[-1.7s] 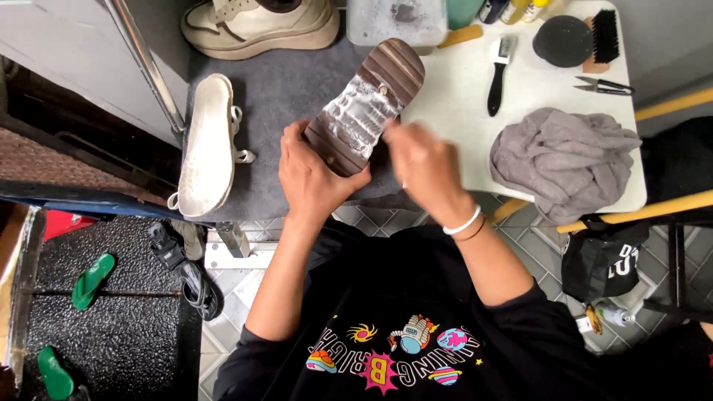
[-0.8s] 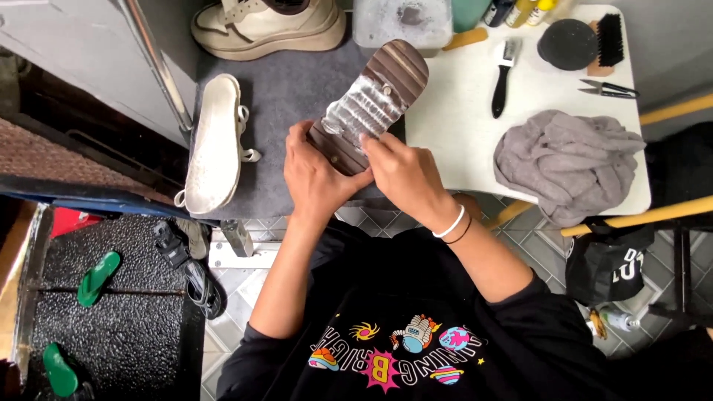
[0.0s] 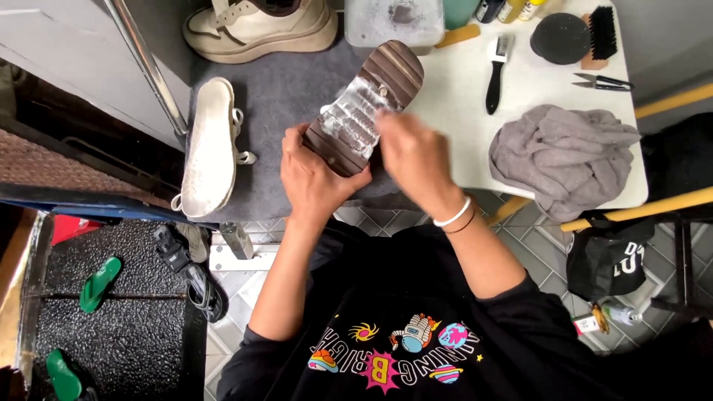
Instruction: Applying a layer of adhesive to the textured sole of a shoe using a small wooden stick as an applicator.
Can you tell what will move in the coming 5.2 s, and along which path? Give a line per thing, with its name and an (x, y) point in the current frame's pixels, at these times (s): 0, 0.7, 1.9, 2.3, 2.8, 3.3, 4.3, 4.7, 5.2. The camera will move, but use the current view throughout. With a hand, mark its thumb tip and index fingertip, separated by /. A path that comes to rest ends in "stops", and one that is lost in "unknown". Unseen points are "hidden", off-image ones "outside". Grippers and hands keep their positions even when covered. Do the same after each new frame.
sneaker with brown ridged sole: (363, 108) (378, 120) (379, 118) (376, 112) (375, 110) (372, 109) (369, 107) stops
small thin applicator brush: (380, 115) (413, 94) (420, 119) (373, 146) (384, 148) (389, 152) (408, 148) (384, 161) (379, 149)
left hand: (372, 165)/(305, 128) (374, 173)/(337, 142) (374, 167)/(332, 151) (380, 164)/(325, 142) (379, 163)/(323, 139) (378, 162)/(317, 137) (376, 164)/(314, 135) stops
right hand: (384, 125)/(380, 124) (420, 102)/(423, 108) (426, 127)/(418, 126) (377, 160)/(374, 165) (389, 157)/(383, 159) (395, 161)/(390, 164) (413, 154)/(409, 157) (390, 169)/(386, 172) (387, 159)/(384, 163)

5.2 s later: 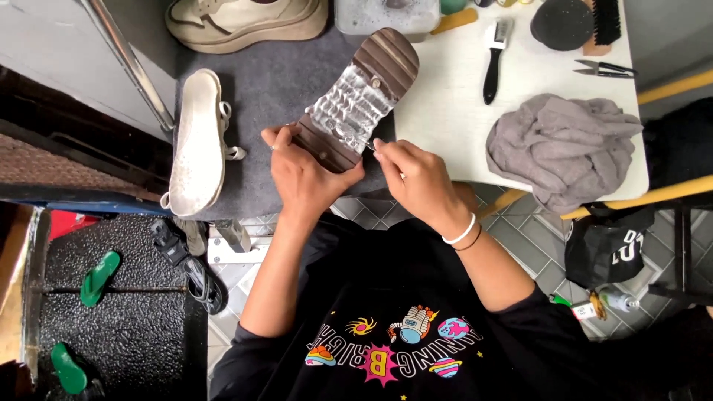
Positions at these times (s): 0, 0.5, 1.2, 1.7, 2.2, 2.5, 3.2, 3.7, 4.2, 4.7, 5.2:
sneaker with brown ridged sole: (356, 100) (359, 102) (377, 119) (368, 123) (375, 116) (369, 109) (369, 109) (368, 107) (366, 105) (364, 103) (361, 102)
small thin applicator brush: (371, 145) (375, 140) (398, 115) (376, 114) (414, 102) (373, 146) (371, 137) (370, 143) (375, 153) (391, 145) (393, 145)
left hand: (369, 160)/(300, 129) (367, 161)/(302, 134) (373, 169)/(342, 158) (366, 163)/(341, 169) (371, 167)/(336, 166) (369, 165)/(318, 154) (367, 166)/(316, 151) (369, 164)/(315, 150) (371, 163)/(313, 146) (367, 160)/(309, 140) (368, 163)/(306, 137)
right hand: (379, 154)/(376, 159) (378, 150)/(375, 156) (414, 122)/(413, 128) (392, 116)/(397, 125) (426, 118)/(421, 105) (374, 159)/(368, 163) (367, 147)/(363, 153) (371, 153)/(369, 159) (380, 162)/(376, 167) (398, 154)/(392, 156) (405, 158)/(401, 160)

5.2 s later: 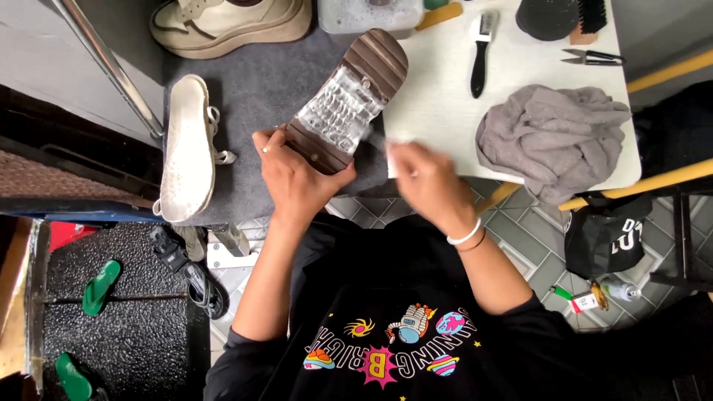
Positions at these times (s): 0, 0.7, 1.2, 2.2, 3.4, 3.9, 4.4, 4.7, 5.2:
small thin applicator brush: (380, 144) (369, 147) (370, 131) (373, 111) (351, 120) (342, 138) (357, 143) (360, 151) (364, 156)
right hand: (393, 156)/(389, 158) (376, 156)/(373, 159) (376, 142)/(372, 146) (375, 118)/(376, 120) (358, 135)/(351, 135) (349, 153)/(347, 155) (360, 154)/(356, 155) (369, 158)/(362, 159) (376, 163)/(370, 164)

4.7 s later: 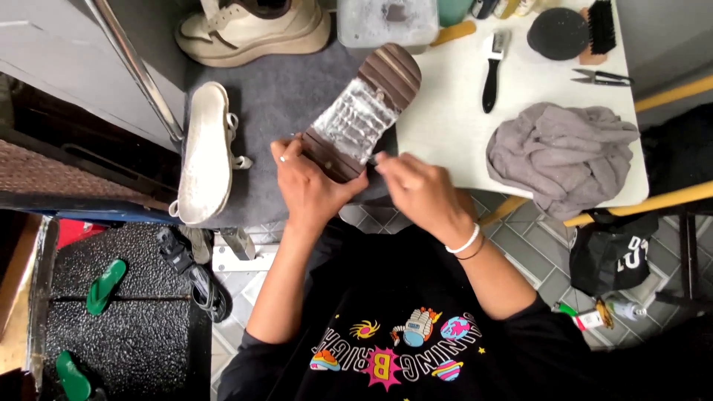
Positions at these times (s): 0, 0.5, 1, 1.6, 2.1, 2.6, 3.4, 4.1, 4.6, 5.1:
small thin applicator brush: (374, 160) (378, 165) (396, 147) (423, 123) (399, 143) (396, 141) (443, 98) (428, 18) (398, 67) (393, 89)
left hand: (369, 171)/(309, 148) (370, 171)/(308, 146) (372, 173)/(307, 145) (375, 168)/(308, 147) (377, 167)/(308, 142) (369, 168)/(307, 138) (369, 171)/(302, 130) (365, 170)/(303, 132) stops
right hand: (383, 168)/(376, 168) (390, 172)/(384, 173) (406, 158)/(404, 161) (431, 144)/(435, 128) (407, 158)/(407, 152) (402, 148)/(401, 153) (442, 99)/(444, 109) (434, 17)/(433, 27) (410, 78)/(408, 81) (401, 99)/(398, 101)

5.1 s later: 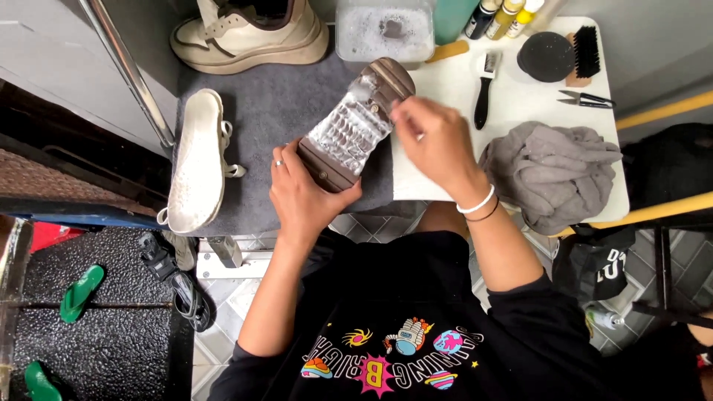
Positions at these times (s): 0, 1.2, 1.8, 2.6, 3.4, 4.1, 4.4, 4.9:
sneaker with brown ridged sole: (356, 125) (349, 117) stops
small thin applicator brush: (387, 105) (419, 113) (410, 125) (384, 147) (363, 161) (390, 137) (387, 129) (394, 111)
left hand: (366, 183)/(302, 145) (354, 182)/(295, 143) (353, 177)/(292, 140) (352, 181)/(291, 142) stops
right hand: (394, 115)/(392, 116) (418, 119)/(418, 125) (410, 132)/(408, 137) (395, 156)/(386, 153) (377, 170)/(368, 164) (399, 148)/(393, 145) (398, 139)/(392, 137) (398, 123)/(398, 124)

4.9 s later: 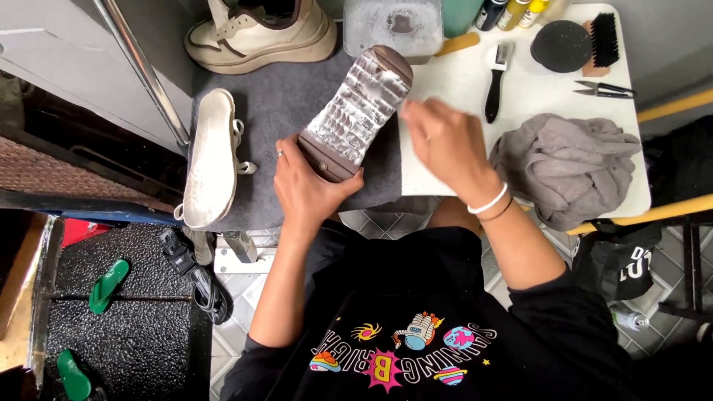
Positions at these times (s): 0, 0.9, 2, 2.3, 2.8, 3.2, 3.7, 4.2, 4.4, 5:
small thin applicator brush: (401, 106) (399, 69) (415, 91) (416, 86) (441, 108) (404, 137) (439, 118) (418, 134) (390, 144) (387, 130)
right hand: (405, 117)/(406, 118) (409, 77)/(414, 84) (425, 98)/(423, 101) (424, 96)/(423, 98) (440, 113)/(439, 117) (417, 146)/(415, 154) (438, 121)/(434, 130) (418, 141)/(416, 144) (401, 156)/(395, 154) (393, 142)/(385, 136)

